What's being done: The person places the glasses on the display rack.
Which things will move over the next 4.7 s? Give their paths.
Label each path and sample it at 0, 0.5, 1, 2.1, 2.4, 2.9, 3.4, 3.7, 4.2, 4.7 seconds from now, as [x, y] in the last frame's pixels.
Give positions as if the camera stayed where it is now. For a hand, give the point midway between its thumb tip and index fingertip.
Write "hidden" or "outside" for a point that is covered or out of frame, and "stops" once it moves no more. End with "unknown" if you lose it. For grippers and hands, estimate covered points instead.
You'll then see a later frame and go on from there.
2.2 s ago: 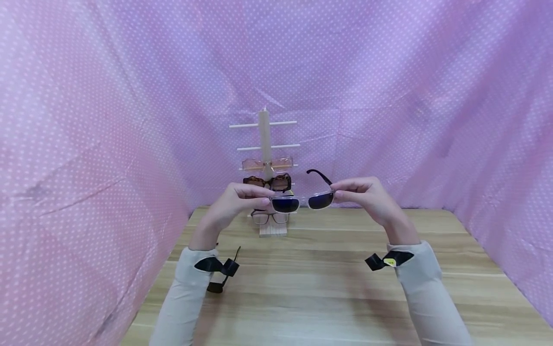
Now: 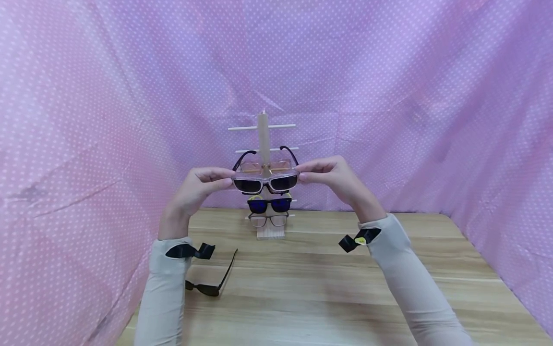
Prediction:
clear-framed sunglasses with blue lenses: [266, 184] [265, 175] [266, 171] [265, 161] [263, 158] [262, 156] stops
left hand: [229, 180] [228, 169] [231, 164] [232, 155] [231, 152] [230, 150] [232, 148] stops
right hand: [297, 175] [294, 166] [294, 162] [292, 152] [290, 148] [290, 146] stops

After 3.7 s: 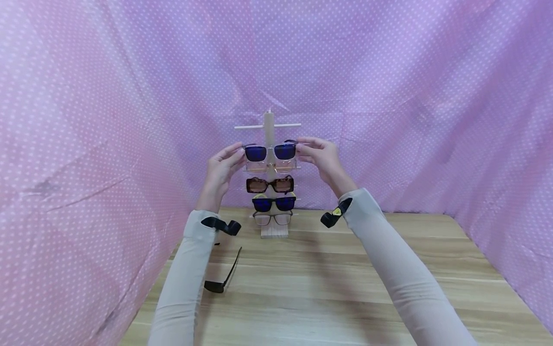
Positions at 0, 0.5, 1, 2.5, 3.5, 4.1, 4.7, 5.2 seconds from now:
left hand: [239, 147] [239, 146] [241, 147] [241, 147] [237, 157] [221, 181] [207, 216] [197, 242]
right hand: [296, 142] [295, 142] [295, 143] [296, 144] [300, 150] [289, 171] [269, 204] [252, 232]

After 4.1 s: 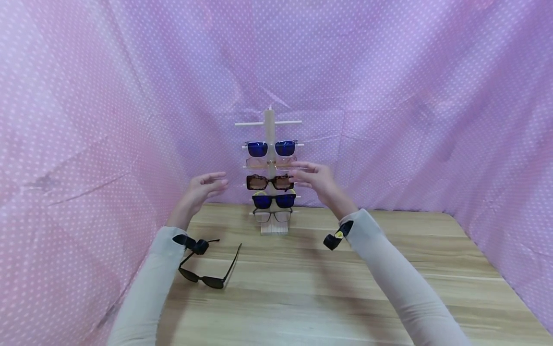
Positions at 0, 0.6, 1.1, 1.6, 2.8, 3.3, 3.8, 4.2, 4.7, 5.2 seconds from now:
black sunglasses with dark lenses: [200, 279] [200, 279] [200, 279] [200, 279] [209, 274] [218, 269] [227, 263] [240, 254] [252, 249] [255, 241]
left hand: [222, 178] [208, 213] [197, 239] [192, 251] [194, 255] [200, 253] [207, 250] [215, 247] [225, 246] [226, 238]
right hand: [290, 169] [269, 201] [252, 229] [241, 253] [228, 272] [237, 265] [247, 256] [260, 246] [273, 239] [277, 230]

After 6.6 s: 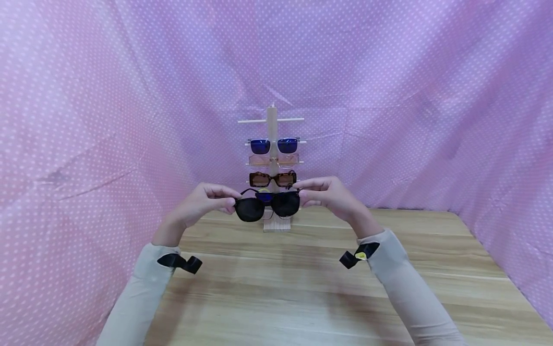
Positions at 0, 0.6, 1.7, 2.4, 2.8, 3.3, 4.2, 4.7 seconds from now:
black sunglasses with dark lenses: [268, 206] [271, 185] [272, 150] [273, 134] [272, 128] stops
left hand: [234, 201] [232, 180] [233, 140] [232, 125] [231, 119] [234, 114] stops
right hand: [295, 191] [302, 171] [307, 137] [306, 119] [306, 112] [307, 108] [300, 112] [298, 113]

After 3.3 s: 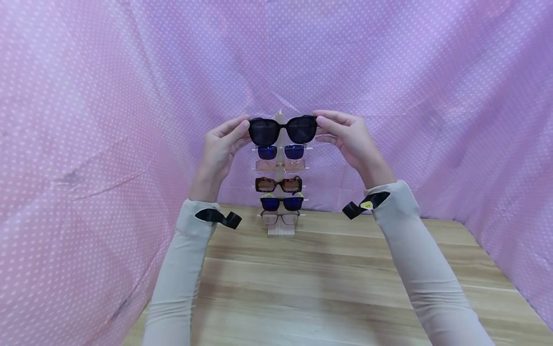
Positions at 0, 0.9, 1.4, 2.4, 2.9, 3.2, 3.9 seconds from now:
right hand: [315, 115] [308, 118] [306, 120] [305, 121] stops

